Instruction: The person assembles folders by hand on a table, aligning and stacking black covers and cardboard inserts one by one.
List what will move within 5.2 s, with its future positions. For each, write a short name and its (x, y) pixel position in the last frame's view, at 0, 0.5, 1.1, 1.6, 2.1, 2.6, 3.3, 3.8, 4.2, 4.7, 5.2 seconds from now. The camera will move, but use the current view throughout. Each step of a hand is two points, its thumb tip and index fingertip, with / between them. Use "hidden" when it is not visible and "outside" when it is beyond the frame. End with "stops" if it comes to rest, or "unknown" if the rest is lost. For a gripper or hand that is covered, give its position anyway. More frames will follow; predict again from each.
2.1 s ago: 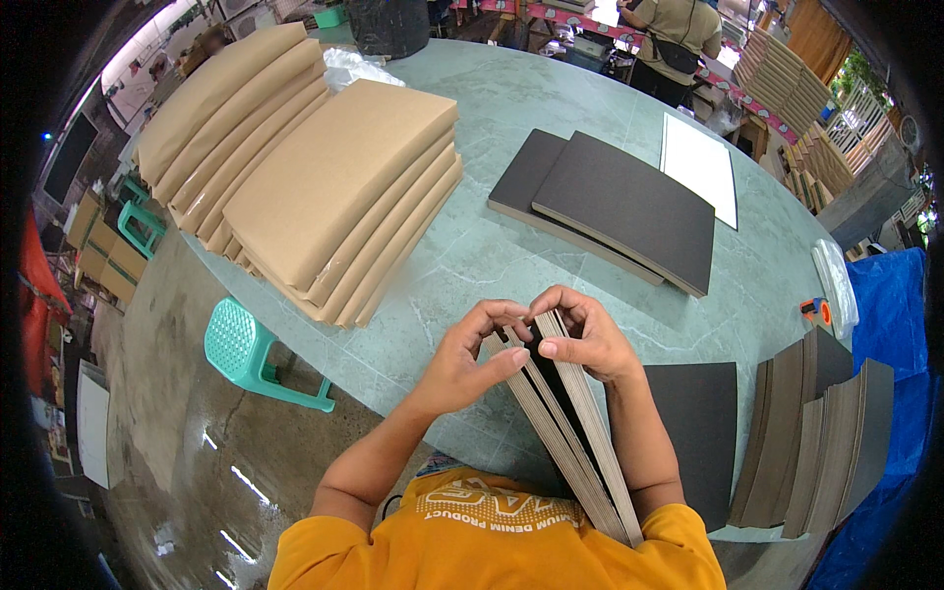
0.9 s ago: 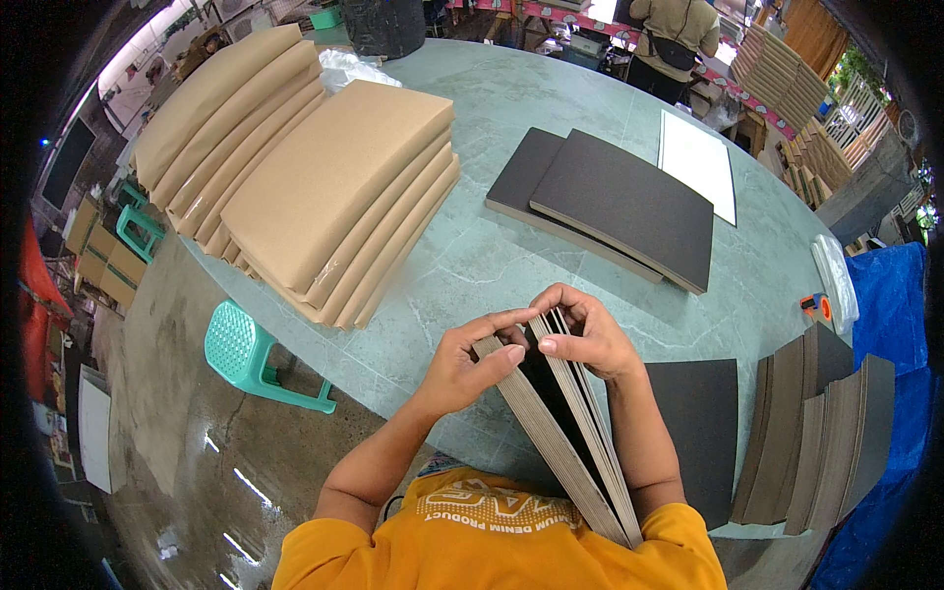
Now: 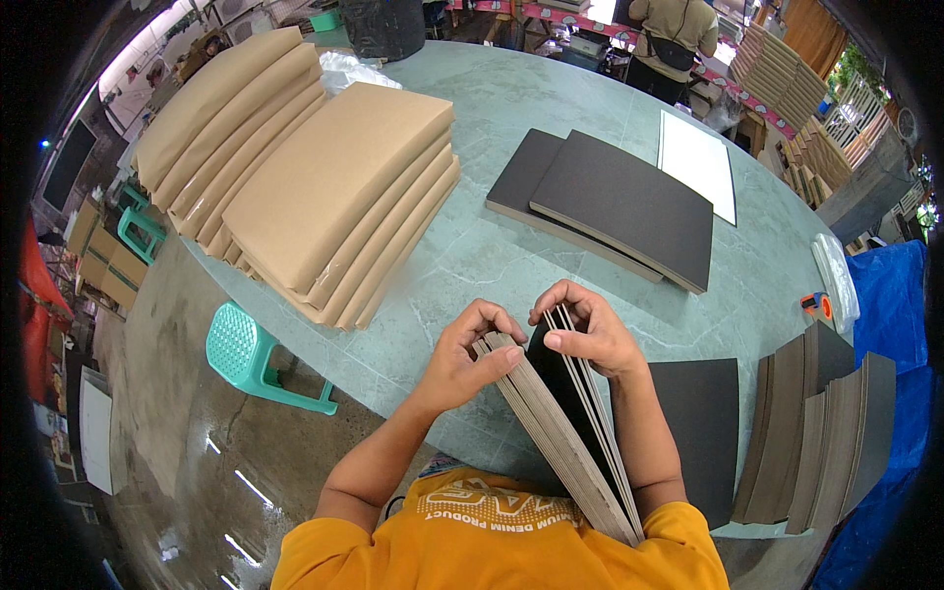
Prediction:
bundle of black boards: (566, 428) (575, 446) (569, 444) (571, 445) (568, 449) (588, 425) (578, 412) (616, 301) (604, 159) (592, 176) (604, 179)
thin stack of black boards: (696, 432) (696, 432) (687, 444) (685, 449) (698, 450) (716, 451) (716, 451) (716, 451) (716, 451) (716, 451) (706, 414)
left hand: (517, 356)/(518, 317) (529, 354)/(533, 323) (523, 353)/(523, 325) (524, 354)/(525, 326) (508, 423)/(533, 297) (554, 388)/(571, 327) (436, 272)/(468, 257) (517, 227)/(507, 232) (528, 108)/(510, 101) (520, 130)/(500, 132) (632, 255)/(642, 233)
right hand: (550, 341)/(542, 311) (630, 391)/(656, 345) (643, 405)/(663, 360) (646, 404)/(663, 360) (701, 334)/(697, 298) (604, 527)/(654, 450) (622, 495)/(664, 481) (685, 389)/(689, 404) (681, 194)/(673, 227) (666, 202)/(668, 238) (742, 423)/(748, 437)

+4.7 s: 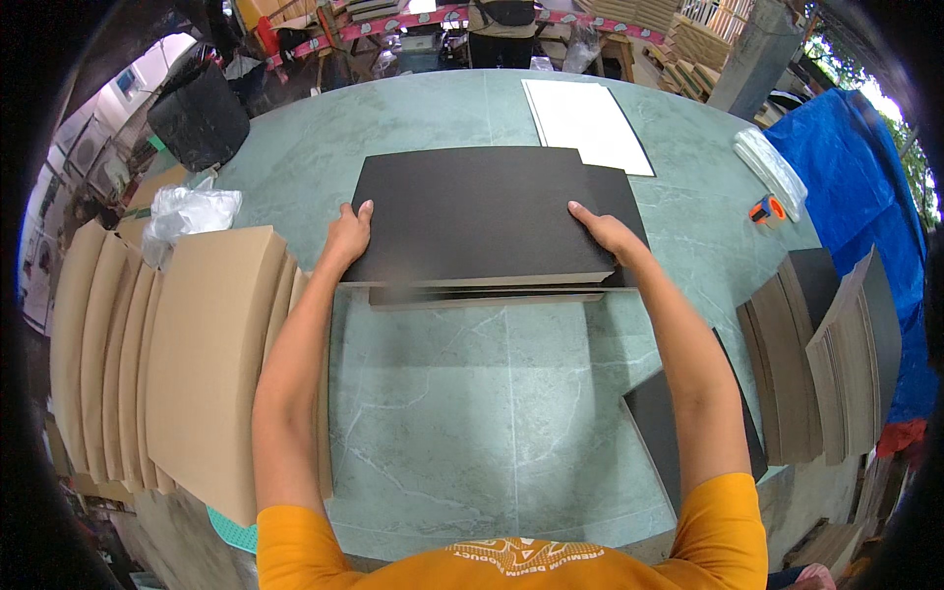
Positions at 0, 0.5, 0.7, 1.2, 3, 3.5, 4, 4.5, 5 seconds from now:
thin stack of black boards: (671, 428) (696, 428) (702, 431) (728, 458) (728, 458) (750, 417) hidden hidden hidden
bundle of black boards: (870, 324) (870, 324) (870, 324) (875, 334) (683, 428) (676, 455) (620, 507) (614, 571) (585, 562)
left hand: (368, 201)/(349, 210) (559, 303)/(560, 270) (646, 396)/(649, 369) (865, 283)/(845, 252) (699, 364)/(668, 335) (676, 401)/(653, 369) (559, 567)/(567, 475) (492, 529)/(524, 494) (464, 562)/(432, 541)
right hand: (571, 204)/(587, 236) (744, 391)/(755, 396) (717, 496)/(718, 509) (848, 476)/(843, 468) (738, 497)/(726, 494) (744, 521)/(734, 511) (707, 586)/(715, 550) (760, 583)/(715, 563) (502, 582)/(451, 542)

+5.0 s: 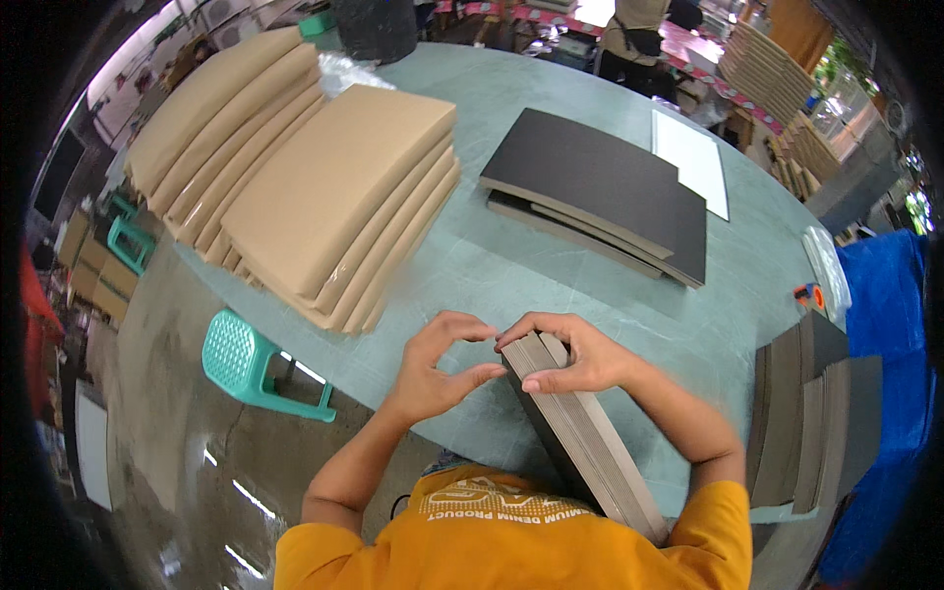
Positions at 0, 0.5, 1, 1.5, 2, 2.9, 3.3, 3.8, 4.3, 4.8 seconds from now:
left hand: (497, 375)/(492, 326) (497, 372)/(502, 348) (489, 380)/(494, 353) (493, 387)/(488, 353) (501, 375)/(502, 345) (504, 377)/(511, 336) (505, 377)/(508, 339) (505, 375)/(507, 344) (512, 374)/(517, 332) (511, 373)/(517, 334)
right hand: (530, 392)/(502, 341) (527, 383)/(508, 344) (522, 389)/(500, 342) (521, 387)/(498, 350) (521, 384)/(509, 339) (527, 374)/(516, 335) (531, 371)/(520, 334) (532, 367)/(517, 336) (530, 368)/(526, 331) (538, 359)/(524, 330)

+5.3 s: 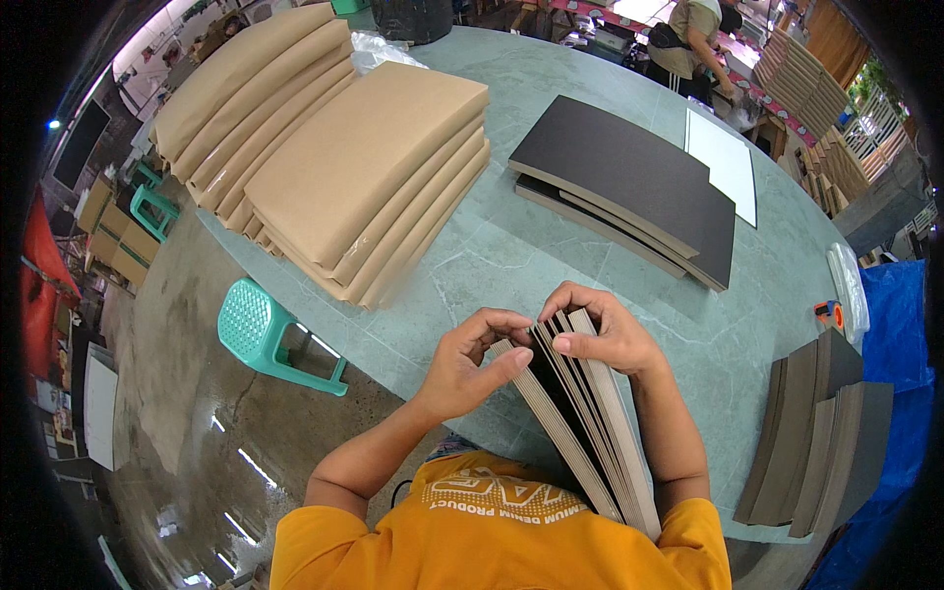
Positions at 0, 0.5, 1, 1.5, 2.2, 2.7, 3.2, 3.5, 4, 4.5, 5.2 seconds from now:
bundle of black boards: (583, 428) (583, 428) (584, 426) (582, 427) (581, 427) (583, 428) (581, 429) (587, 435) (631, 447) (593, 456) (680, 168)
left hand: (524, 359)/(527, 325) (529, 362)/(527, 329) (537, 359)/(540, 315) (539, 360)/(545, 322) (540, 357)/(544, 306) (545, 359)/(560, 317) (544, 360)/(553, 324) (544, 380)/(559, 324) (574, 391)/(583, 317) (525, 404)/(574, 318) (605, 122)/(579, 142)
right hand: (557, 347)/(545, 323) (559, 347)/(548, 316) (558, 347)/(550, 315) (563, 345)/(554, 313) (562, 352)/(561, 318) (574, 349)/(563, 316) (578, 343)/(567, 314) (655, 326)/(666, 267) (714, 579)/(696, 541) (607, 542)/(655, 543) (751, 215)/(739, 238)

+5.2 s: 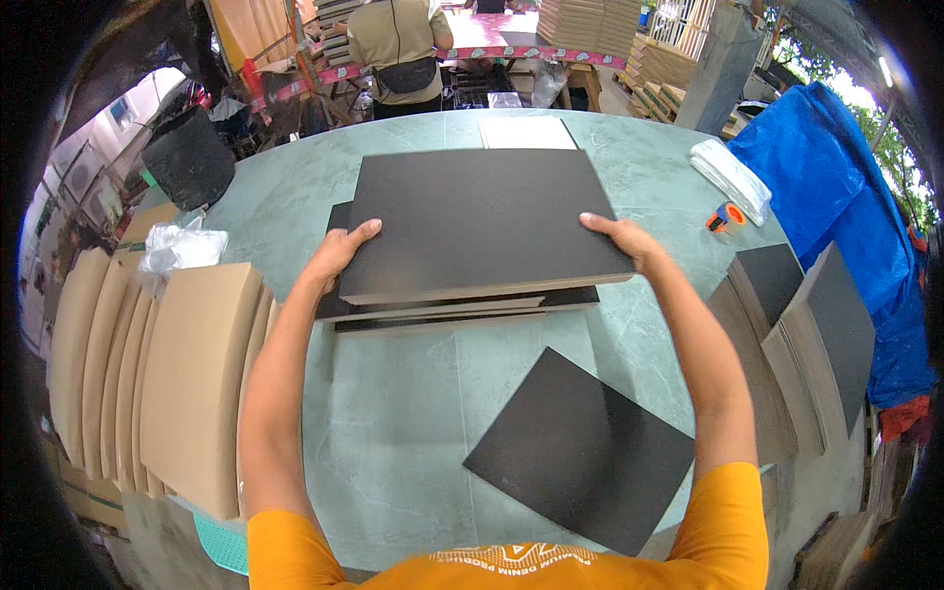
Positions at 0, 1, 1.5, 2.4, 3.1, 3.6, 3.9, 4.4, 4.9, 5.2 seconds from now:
thin stack of black boards: (581, 448) (581, 448) (581, 448) (581, 448) (617, 459) (651, 467) hidden hidden hidden hidden
bundle of black boards: (830, 336) (830, 336) (833, 341) (727, 457) (600, 466) (623, 510) (594, 548) (571, 557) (562, 565) (561, 564)
left hand: (378, 227)/(371, 255) (761, 331)/(749, 302) (819, 292)/(780, 280) (695, 418)/(679, 386) (568, 384)/(541, 391) (526, 477)/(516, 414) (507, 543)/(516, 453) (490, 524)/(444, 457) (466, 538)/(448, 523) (465, 547)/(449, 531)
right hand: (584, 218)/(587, 241) (852, 436)/(835, 440) (859, 414)/(834, 419) (817, 518)/(800, 496) (673, 505)/(680, 511) (711, 573)/(716, 536) outside/(696, 577) (495, 551)/(446, 472) (485, 557)/(451, 513) (486, 554)/(452, 509)

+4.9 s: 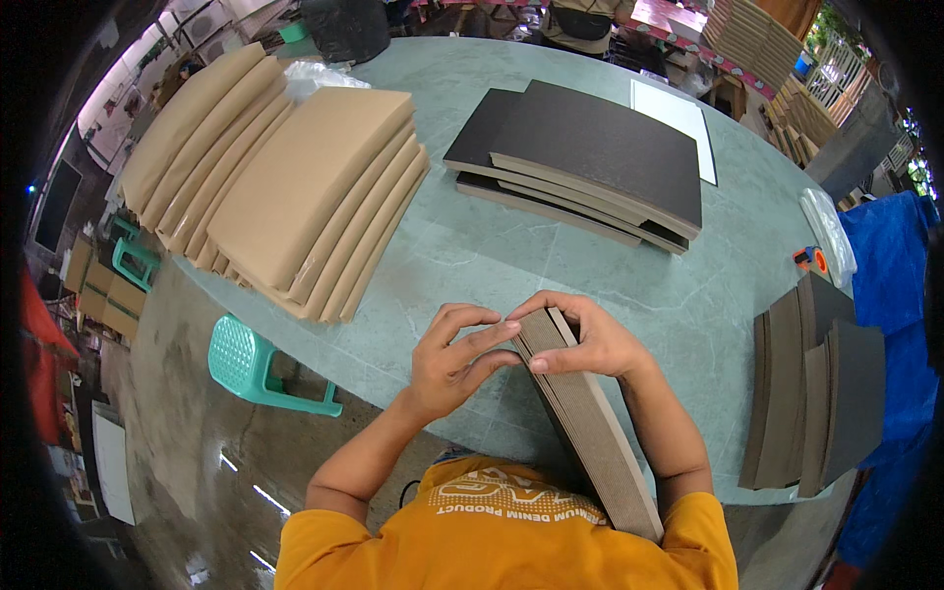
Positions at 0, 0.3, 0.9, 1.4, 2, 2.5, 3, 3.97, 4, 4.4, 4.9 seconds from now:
left hand: (513, 363)/(514, 325) (508, 371)/(511, 335) (512, 364)/(504, 322) (497, 364)/(501, 332) (506, 359)/(498, 317) (512, 356)/(520, 315) (507, 358)/(511, 318) (524, 361)/(528, 314) (524, 362)/(527, 313) (525, 361)/(530, 311) (515, 348)/(512, 317)
right hand: (533, 371)/(517, 323) (536, 368)/(518, 322) (536, 366)/(510, 326) (537, 367)/(511, 324) (537, 362)/(524, 320) (537, 354)/(526, 322) (539, 351)/(522, 321) (545, 344)/(536, 314) stops

